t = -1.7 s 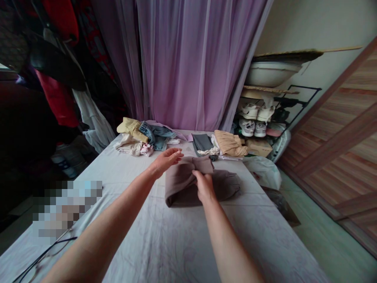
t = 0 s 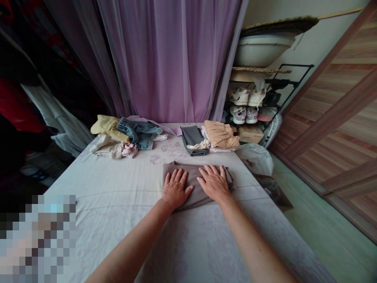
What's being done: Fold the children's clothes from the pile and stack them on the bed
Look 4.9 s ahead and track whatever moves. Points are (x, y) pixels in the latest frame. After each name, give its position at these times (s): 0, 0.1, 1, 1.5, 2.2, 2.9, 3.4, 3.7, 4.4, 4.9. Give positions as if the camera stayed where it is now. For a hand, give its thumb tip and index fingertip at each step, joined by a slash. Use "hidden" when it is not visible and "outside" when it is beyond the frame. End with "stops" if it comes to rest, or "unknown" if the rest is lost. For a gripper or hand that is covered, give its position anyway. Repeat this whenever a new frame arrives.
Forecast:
gray-brown children's pants: (196, 186) (196, 185) (194, 185) (170, 175) (168, 176) (166, 175) (167, 179) (166, 179) (159, 170) (149, 148)
left hand: (192, 186)/(187, 173) (194, 187)/(188, 173) (172, 178)/(168, 179) (156, 191)/(156, 189) (134, 195)/(140, 191) (152, 197)/(154, 198) (148, 212)/(151, 217) (153, 213)/(154, 214) (136, 196)/(140, 183) (126, 169)/(124, 161)
right hand: (199, 177)/(199, 169) (199, 178)/(199, 170) (215, 170)/(223, 165) (178, 142)/(174, 134) (166, 203)/(156, 196) (179, 200)/(171, 193) (176, 204)/(168, 197) (173, 204)/(166, 197) (177, 190)/(167, 180) (144, 130)/(146, 133)

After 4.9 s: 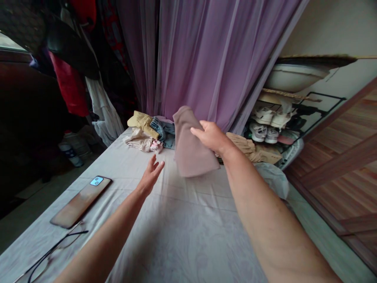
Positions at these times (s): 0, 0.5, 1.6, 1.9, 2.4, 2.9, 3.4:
gray-brown children's pants: (191, 146) (184, 183) (188, 181) (190, 182) (187, 184) (186, 182) (186, 179)
left hand: (163, 160)/(158, 153) (157, 171)/(154, 163) (184, 176)/(184, 170) (184, 176)/(184, 170) (183, 174)/(183, 167) (170, 174)/(175, 169) (165, 191)/(171, 175)

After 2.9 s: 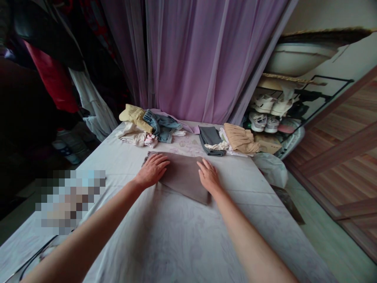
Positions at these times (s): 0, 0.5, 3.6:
gray-brown children's pants: (181, 176) (181, 173) (213, 137)
left hand: (164, 168)/(170, 164) (159, 186)/(165, 170) (212, 136)/(204, 131)
right hand: (202, 171)/(197, 164) (211, 192)/(197, 185) (231, 174)/(225, 174)

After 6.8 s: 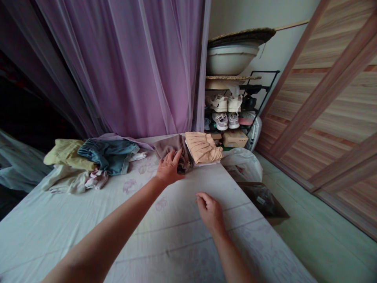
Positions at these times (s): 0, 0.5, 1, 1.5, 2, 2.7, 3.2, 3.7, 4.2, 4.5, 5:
gray-brown children's pants: (176, 153) (174, 152) (146, 137) (115, 132) (132, 180) (128, 208) (127, 232) (127, 243) (132, 245) (131, 249) (146, 205)
dark gray pants with white ruffles: (176, 173) (176, 173) (176, 173) (165, 156) (180, 176) (164, 152) (99, 199) (120, 199) (127, 203) (127, 203) (143, 171)
left hand: (183, 176)/(180, 151) (177, 167)/(177, 154) (138, 133)/(135, 128) (102, 115)/(101, 114) (131, 201)/(144, 186) (140, 224)/(143, 203) (107, 189)/(128, 191) (126, 194)/(119, 179) (122, 195)/(110, 189) (126, 195)/(127, 201) (143, 168)/(138, 160)
right hand: (199, 197)/(194, 196) (199, 197)/(193, 196) (175, 182)/(171, 167) (171, 171)/(170, 168) (198, 178)/(194, 172) (171, 124)/(178, 124) (124, 193)/(125, 188) (123, 229)/(114, 218) (148, 186)/(152, 188) (147, 198)/(150, 206) (158, 168)/(156, 174)

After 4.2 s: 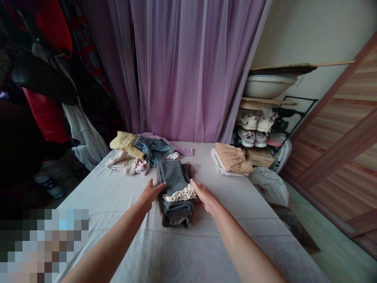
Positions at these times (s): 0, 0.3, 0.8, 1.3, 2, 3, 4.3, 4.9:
gray-brown children's pants: (177, 220) (177, 222) (193, 191) (204, 174) (207, 177) stops
dark gray pants with white ruffles: (176, 187) (176, 187) (189, 166) (204, 157) stops
left hand: (167, 181)/(153, 175) (172, 182)/(167, 187) (187, 163)/(180, 157) (202, 158)/(196, 158) (204, 166)/(196, 159) (168, 179)/(170, 175) (157, 213)/(161, 207) (154, 217)/(158, 210)
right hand: (190, 178)/(189, 182) (187, 188)/(188, 196) (201, 165)/(196, 171) (215, 162)/(211, 163) (216, 167)/(214, 164) (212, 180)/(215, 174) (210, 218)/(202, 214) (209, 220)/(201, 217)

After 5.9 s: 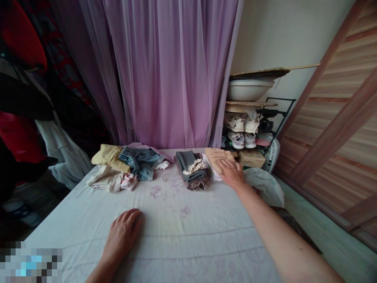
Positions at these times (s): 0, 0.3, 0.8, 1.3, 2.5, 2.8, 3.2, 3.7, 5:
peach elastic-waist garment: (221, 160) (226, 155) (213, 156) (212, 150) (175, 207) (175, 214) (200, 203) (222, 164) (229, 155)
left hand: (139, 220)/(142, 214) (138, 221)/(141, 214) (138, 221)/(141, 215) (141, 220)/(142, 212) (169, 195)/(170, 187) (171, 200)/(173, 194) (188, 188)/(185, 179) (170, 204)/(172, 194) (173, 205)/(176, 200)
right hand: (220, 172)/(216, 162) (233, 148)/(232, 149) (217, 166)/(212, 158) (224, 142)/(223, 140) (192, 190)/(182, 187) (194, 193)/(176, 198) (206, 198)/(200, 185) (222, 157)/(222, 154) (227, 150)/(228, 150)

